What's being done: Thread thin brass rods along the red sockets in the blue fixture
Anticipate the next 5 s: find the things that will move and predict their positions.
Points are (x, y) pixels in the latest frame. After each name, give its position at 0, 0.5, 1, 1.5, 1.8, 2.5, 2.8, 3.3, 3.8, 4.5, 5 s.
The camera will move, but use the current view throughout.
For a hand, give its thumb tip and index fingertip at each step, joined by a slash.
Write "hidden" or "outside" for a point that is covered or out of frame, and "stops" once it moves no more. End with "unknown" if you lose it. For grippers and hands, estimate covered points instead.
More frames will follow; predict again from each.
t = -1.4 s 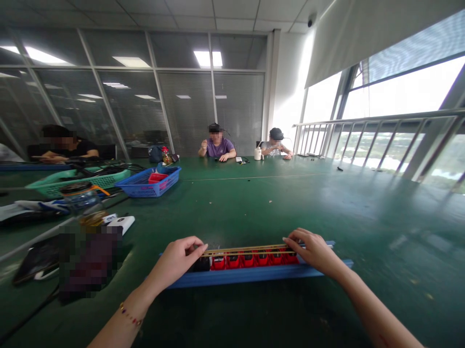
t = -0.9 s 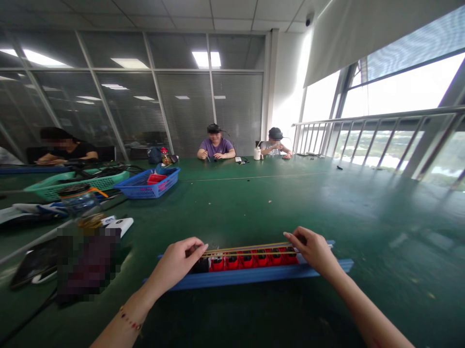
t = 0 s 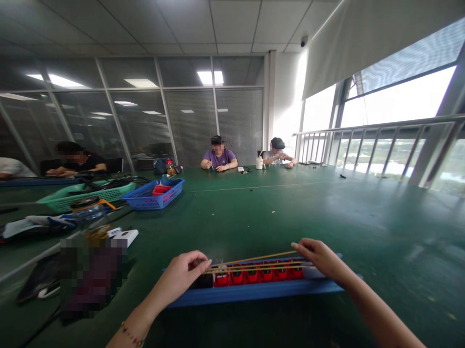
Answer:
thin brass rod: (254, 258) (252, 238) (243, 246) (246, 245) (246, 245) (246, 245) (246, 245) (246, 245) (246, 245) (250, 243) (258, 247)
thin brass rod: (256, 264) (256, 264) (251, 265) (249, 241) (244, 246) (246, 243) (246, 243) (246, 243) (246, 243) (250, 243) (258, 249)
thin brass rod: (256, 269) (256, 269) (256, 269) (256, 269) (256, 269) (254, 267) (257, 267) (246, 236) (250, 242) (249, 244) (258, 251)
left hand: (210, 260)/(209, 266) (202, 261)/(199, 269) (200, 267)/(197, 274) (197, 244)/(197, 246) (212, 248)/(210, 251) (202, 269)/(202, 270) (199, 273)/(206, 269) (202, 244)/(204, 247) (217, 249)/(213, 252) (210, 248)/(212, 249) (214, 251)/(218, 247)
right hand: (295, 244)/(303, 256) (292, 224)/(299, 236) (285, 245)/(283, 246) (285, 231)/(282, 233) (281, 246)/(279, 240) (284, 239)/(281, 241) (285, 240)/(281, 240) (289, 235)/(282, 231) (282, 244)/(279, 240) (287, 241)/(282, 240) (294, 249)/(290, 246)

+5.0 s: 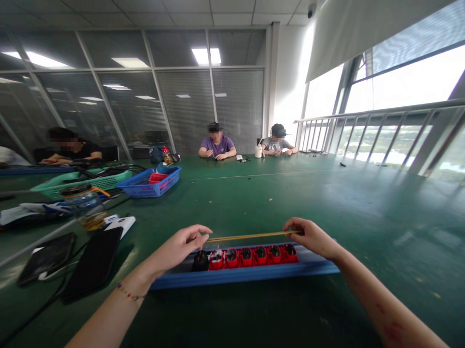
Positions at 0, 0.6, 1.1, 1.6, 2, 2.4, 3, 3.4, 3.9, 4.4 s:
thin brass rod: (251, 234) (244, 245) (234, 249) (234, 249) (234, 249) (234, 249) (246, 248) (251, 241) (249, 225) (237, 232)
thin brass rod: (251, 236) (244, 247) (235, 251) (235, 251) (235, 251) (235, 251) (235, 251) (235, 251) (235, 251) (244, 249)
thin brass rod: (251, 238) (245, 249) (235, 254) stops
left hand: (208, 238)/(212, 233) (205, 246)/(204, 250) (181, 239)/(182, 239) (81, 253)/(62, 240) (193, 235)/(196, 237) (212, 239)/(205, 251) (207, 245)/(206, 254) (208, 244)/(207, 251) (196, 247)/(190, 258) (195, 250)/(192, 257)
right hand: (289, 236)/(285, 232) (284, 240)/(287, 243) (283, 242)/(284, 246) (283, 243)/(284, 247) (284, 243)/(285, 247) (287, 243)/(287, 245) (288, 242)/(287, 243) (295, 228)/(286, 228) (289, 212)/(282, 210) (280, 233)/(274, 232)

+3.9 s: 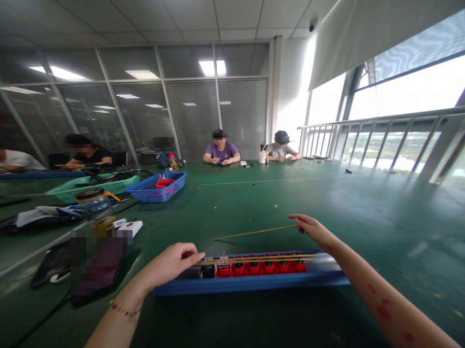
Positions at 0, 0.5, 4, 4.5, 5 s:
thin brass rod: (256, 232) (244, 239) (237, 239) stops
thin brass rod: (256, 257) (254, 256) (237, 240) stops
thin brass rod: (256, 260) (256, 260) (224, 256) (238, 238) (236, 238)
right hand: (296, 220)/(288, 218) (287, 241)/(280, 240) (277, 243)/(263, 245) (273, 236)/(268, 239) (267, 237)/(261, 234)

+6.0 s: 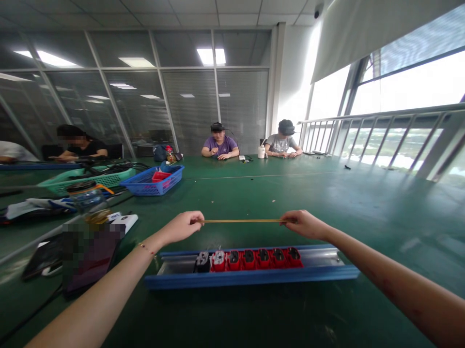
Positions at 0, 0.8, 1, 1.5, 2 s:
thin brass rod: (242, 221) (246, 248) (247, 249) (248, 249) (258, 241)
thin brass rod: (242, 221) (246, 250) (247, 251) stops
thin brass rod: (242, 221) (246, 253) (247, 254) stops
left hand: (202, 225)/(205, 227) (200, 246)/(203, 245) stops
right hand: (289, 226)/(282, 228) (296, 245)/(293, 246) (296, 245)/(293, 247) (297, 244)/(292, 244) (313, 226)/(306, 221)

